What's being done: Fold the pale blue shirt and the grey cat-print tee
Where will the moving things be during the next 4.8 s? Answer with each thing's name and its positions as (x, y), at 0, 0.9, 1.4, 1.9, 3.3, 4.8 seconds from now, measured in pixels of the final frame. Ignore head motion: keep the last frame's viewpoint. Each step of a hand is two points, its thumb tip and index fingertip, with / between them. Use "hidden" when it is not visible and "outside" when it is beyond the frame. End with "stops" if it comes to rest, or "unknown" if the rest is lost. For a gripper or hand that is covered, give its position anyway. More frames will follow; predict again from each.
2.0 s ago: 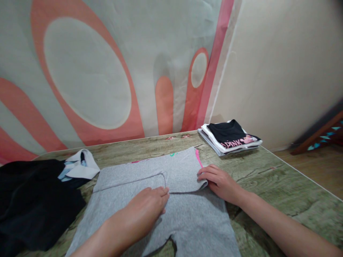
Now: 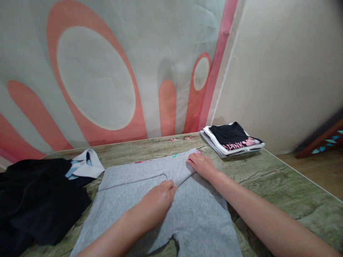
left hand: (171, 196)/(178, 198) (171, 199)/(177, 201) (171, 203)/(175, 204) (171, 203)/(176, 203) (172, 159)/(178, 154) (142, 185)/(144, 171)
right hand: (188, 161)/(190, 162) (187, 161)/(187, 161) (185, 161)/(185, 161) (189, 164)/(184, 159) (184, 170)/(183, 159) (181, 178)/(179, 162)

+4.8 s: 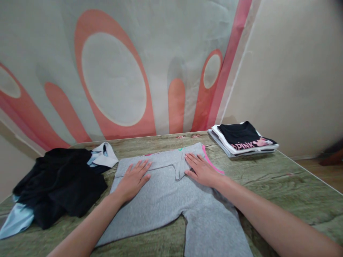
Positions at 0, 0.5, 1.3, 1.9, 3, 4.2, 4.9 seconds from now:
left hand: (149, 176)/(152, 164) (149, 177)/(151, 165) (142, 175)/(144, 160) (143, 228)/(152, 204) unknown
right hand: (186, 172)/(185, 158) (181, 187)/(176, 168) (196, 199)/(187, 179) (221, 234)/(210, 205) outside outside (201, 172)/(195, 166)

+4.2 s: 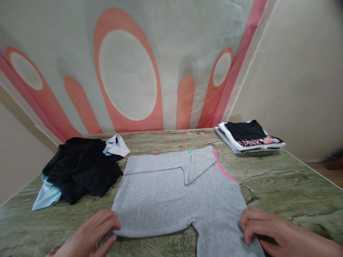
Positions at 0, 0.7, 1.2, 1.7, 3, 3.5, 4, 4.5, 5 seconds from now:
left hand: (115, 237)/(120, 230) (139, 173)/(139, 158) (130, 173)/(135, 169) (131, 173)/(135, 167) (128, 159)/(130, 159) (135, 164)/(136, 155) (136, 163)/(136, 154) (136, 164)/(136, 155) (135, 159)/(134, 156)
right hand: (264, 240)/(254, 249) (208, 164)/(202, 159) (208, 165)/(203, 159) (208, 164)/(203, 159) (208, 164)/(202, 159) (208, 164)/(202, 159) (197, 183)/(190, 178) (182, 175)/(182, 172) (182, 165)/(181, 167)

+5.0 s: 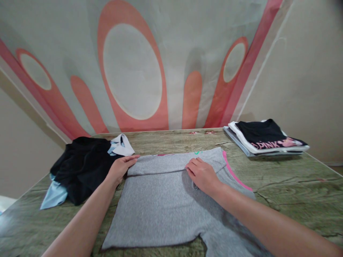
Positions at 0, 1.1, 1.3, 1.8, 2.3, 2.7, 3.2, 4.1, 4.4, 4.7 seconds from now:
right hand: (189, 169)/(187, 170) (190, 169)/(186, 170) (190, 169)/(187, 170) (190, 169)/(186, 169) (183, 184)/(180, 168) (183, 187)/(179, 169) (184, 183)/(179, 169) (181, 183)/(176, 169) (151, 204)/(149, 188) (143, 180)/(149, 171)

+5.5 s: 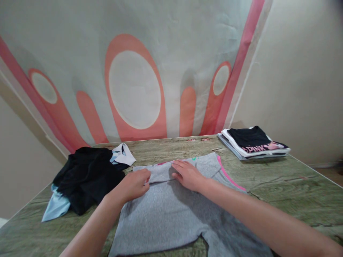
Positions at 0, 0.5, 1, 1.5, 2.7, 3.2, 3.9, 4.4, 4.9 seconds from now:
grey tee with pink collar: (184, 198) (186, 197) (186, 197) (186, 197) (193, 194) (196, 193) (193, 183) (192, 182) (193, 195)
left hand: (148, 181)/(148, 182) (158, 179)/(161, 167) (159, 183)/(162, 168) (156, 176)/(159, 166) (130, 241)/(138, 229) (138, 206)/(141, 204) (148, 184)/(147, 174) (145, 184)/(145, 178) (139, 197)/(138, 193)
right hand: (174, 176)/(172, 169) (171, 182)/(170, 168) (168, 180)/(168, 167) (195, 170)/(192, 162) unknown

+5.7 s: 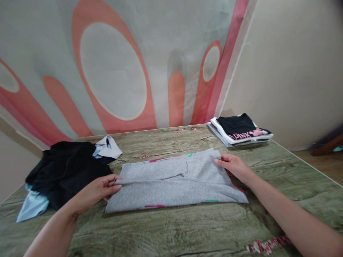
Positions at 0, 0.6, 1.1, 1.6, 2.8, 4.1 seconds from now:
left hand: (122, 187)/(122, 185) (124, 183)/(122, 183) (125, 181)/(124, 178) (126, 184)/(124, 181) (195, 170)/(191, 158) (184, 163)/(191, 156)
right hand: (216, 160)/(213, 159) (215, 163)/(212, 159) (215, 162)/(212, 160) (215, 162)/(212, 160) (219, 173)/(214, 166) (224, 184)/(221, 182)

